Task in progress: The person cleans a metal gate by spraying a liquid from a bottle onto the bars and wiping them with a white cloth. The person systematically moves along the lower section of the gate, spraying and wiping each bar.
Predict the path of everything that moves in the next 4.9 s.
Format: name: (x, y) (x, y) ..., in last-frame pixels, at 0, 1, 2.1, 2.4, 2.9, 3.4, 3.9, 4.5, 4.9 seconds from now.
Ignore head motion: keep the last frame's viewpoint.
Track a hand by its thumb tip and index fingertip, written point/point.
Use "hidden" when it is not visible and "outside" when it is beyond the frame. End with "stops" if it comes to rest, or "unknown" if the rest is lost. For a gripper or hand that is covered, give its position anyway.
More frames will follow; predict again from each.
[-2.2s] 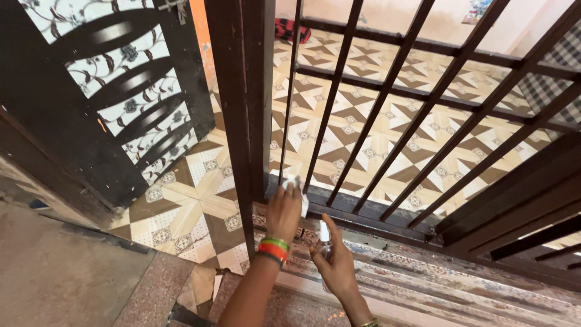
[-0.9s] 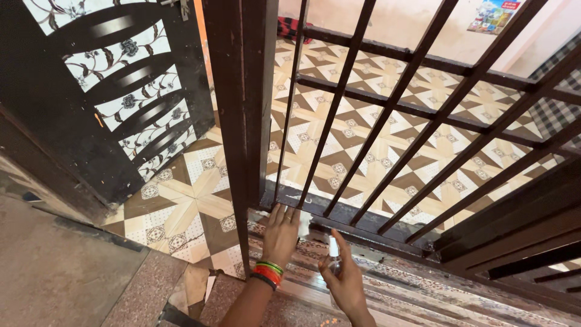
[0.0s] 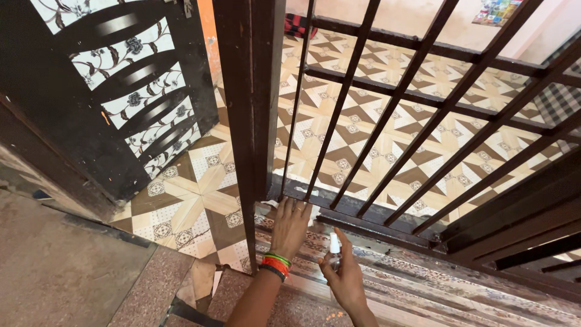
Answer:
white cloth: (309, 213) (307, 215) (359, 233) (351, 230) (367, 238) (354, 231) (414, 243) (394, 241) (423, 247)
small clear spray bottle: (335, 257) (342, 255) (371, 262) (379, 256) (400, 265) (411, 265) (446, 278) (453, 285) (471, 292)
left hand: (302, 218)/(307, 201) (302, 220)/(304, 205) (358, 251)/(370, 230) (348, 229)/(353, 216) (358, 237)/(370, 227) (357, 239)/(350, 217) (413, 249)/(413, 232) (388, 242)/(396, 229) (413, 255)/(421, 239)
right hand: (319, 260)/(338, 228) (328, 258)/(345, 228) (358, 262)/(378, 239) (366, 255)/(394, 228) (386, 264)/(411, 235) (396, 265)/(421, 237) (429, 277)/(456, 250) (438, 285)/(460, 254) (455, 292)/(478, 264)

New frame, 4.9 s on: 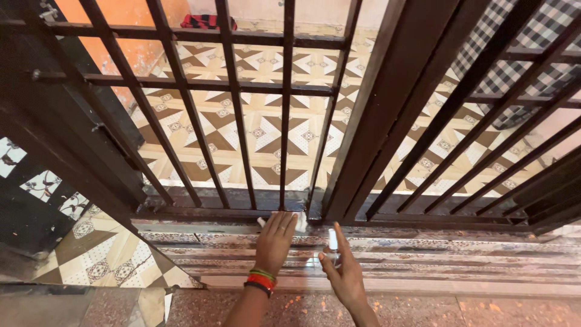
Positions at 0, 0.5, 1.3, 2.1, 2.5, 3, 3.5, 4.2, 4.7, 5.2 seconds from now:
white cloth: (296, 221) (307, 214) (302, 228) (292, 230) (311, 229) (337, 219) (329, 209) (370, 223) (369, 221) (357, 221)
small clear spray bottle: (334, 252) (341, 255) (350, 257) (350, 271) (349, 274) (368, 265) (379, 263) (387, 259) (396, 255) (397, 233)
left hand: (288, 231)/(293, 214) (302, 229)/(305, 211) (295, 242)/(302, 221) (283, 248)/(292, 227) (311, 236)/(314, 226) (333, 235)/(335, 215) (327, 225)/(327, 208) (355, 229)/(356, 212) (380, 226)/(379, 217) (356, 226)/(348, 212)
right hand: (320, 255)/(340, 224) (327, 259)/(348, 227) (338, 261)/(358, 228) (336, 275)/(360, 242) (336, 277)/(360, 244) (354, 269)/(374, 235) (366, 269)/(381, 234) (376, 267)/(388, 233) (383, 260)/(397, 227) (386, 236)/(400, 205)

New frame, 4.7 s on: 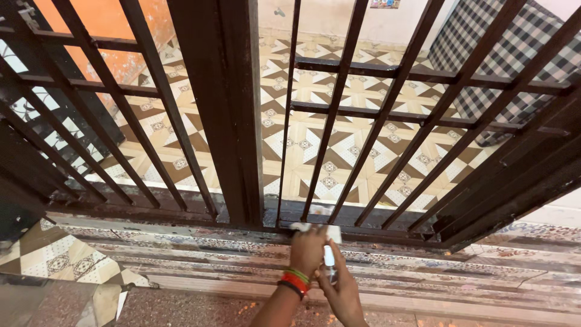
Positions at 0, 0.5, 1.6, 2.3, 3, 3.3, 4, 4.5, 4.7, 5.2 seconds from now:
white cloth: (316, 230) (301, 229) (307, 229) (304, 228) (293, 225) (303, 233) (301, 231) (279, 229) (279, 229) (345, 237)
small clear spray bottle: (330, 266) (334, 243) (343, 248) (334, 251) (329, 248) (347, 253) (316, 247) (324, 250) (343, 253) (383, 260)
left hand: (326, 236)/(327, 227) (299, 234)/(293, 219) (309, 231)/(304, 226) (299, 233)/(297, 220) (309, 239)/(309, 237) (297, 234)/(294, 227) (293, 234)/(293, 231) (270, 232)/(272, 234) (272, 232)/(271, 223) (360, 254)/(360, 248)
right hand: (315, 270)/(334, 238) (322, 246)/(340, 215) (333, 253)/(356, 223) (324, 255)/(336, 226) (316, 249)/(340, 219) (337, 252)/(352, 229) (308, 248)/(319, 222) (315, 253)/(329, 228) (332, 253)/(347, 226) (372, 263)/(386, 230)

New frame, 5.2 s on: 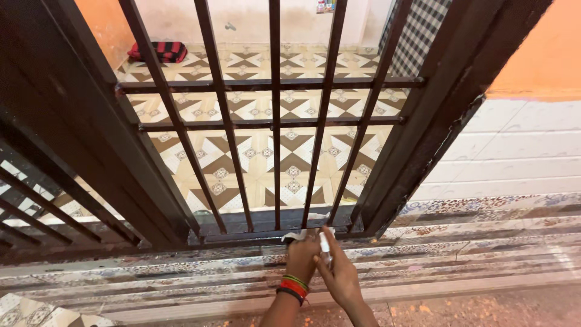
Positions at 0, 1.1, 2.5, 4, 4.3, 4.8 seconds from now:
white cloth: (302, 235) (322, 232) (290, 233) (341, 231) (296, 234) (288, 233)
small clear spray bottle: (326, 253) (358, 244) (375, 248) (370, 249) (371, 242) (364, 247)
left hand: (317, 250)/(317, 244) (319, 241)/(320, 241) (288, 240)/(287, 236) (340, 241)/(340, 235) (300, 241)/(289, 229) (284, 238)/(283, 239)
right hand: (316, 258)/(327, 225) (348, 249)/(364, 218) (365, 251)/(372, 222) (362, 253)/(369, 225) (358, 244)/(369, 218) (351, 248)/(364, 221)

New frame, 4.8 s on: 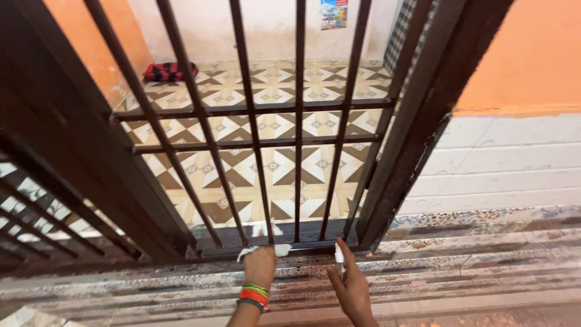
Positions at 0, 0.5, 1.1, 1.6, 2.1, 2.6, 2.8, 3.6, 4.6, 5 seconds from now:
white cloth: (275, 250) (325, 246) (316, 248) (338, 246) (341, 243) (351, 249) (351, 247) (350, 237) (332, 235) (326, 203)
small clear spray bottle: (340, 263) (353, 268) (375, 264) (376, 265) (348, 261) (342, 261) (345, 257) (344, 270) (308, 262) (300, 258)
left hand: (271, 255)/(270, 256) (344, 257)/(335, 241) (336, 260)/(323, 265) (357, 259)/(350, 234) (358, 265)/(344, 252) (349, 259)/(326, 245) (352, 256)/(337, 241) (350, 260)/(319, 231) (320, 252)/(304, 225) (309, 246)/(291, 219)
right hand: (328, 265)/(341, 238) (343, 272)/(354, 244) (364, 268)/(372, 239) (367, 274)/(372, 242) (366, 264)/(356, 239) (358, 266)/(355, 240) (362, 261)/(357, 246) (365, 238)/(358, 229) (335, 245)/(327, 224) (334, 222)/(323, 196)

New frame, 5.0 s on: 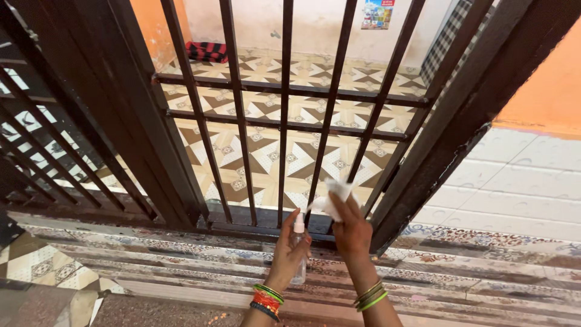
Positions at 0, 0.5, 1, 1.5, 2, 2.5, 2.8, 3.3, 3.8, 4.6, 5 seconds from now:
white cloth: (334, 199) (336, 199) (331, 236) (348, 193) (338, 229) (316, 228) (334, 168) (328, 190) (316, 218) (314, 223) (330, 173)
small clear spray bottle: (299, 249) (290, 248) (296, 244) (292, 234) (276, 240) (267, 240) (274, 221) (267, 210) (270, 202) (266, 201) (273, 199)
left hand: (310, 239)/(296, 210) (302, 239)/(291, 210) (309, 239)/(301, 212) (303, 229)/(293, 206) (288, 237)/(279, 214) (278, 235)/(268, 213) (285, 219)/(277, 197) (277, 211)/(272, 187) (278, 205)/(277, 182) (275, 203)/(273, 179) (277, 202)/(279, 180)
right hand: (339, 220)/(333, 191) (337, 217)/(332, 193) (339, 246)/(327, 225) (347, 209)/(340, 190) (340, 249)/(335, 227) (312, 234)/(315, 215) (325, 183)/(331, 164) (302, 202)/(308, 200) (320, 224)/(321, 213) (310, 221)/(313, 219) (321, 183)/(341, 165)

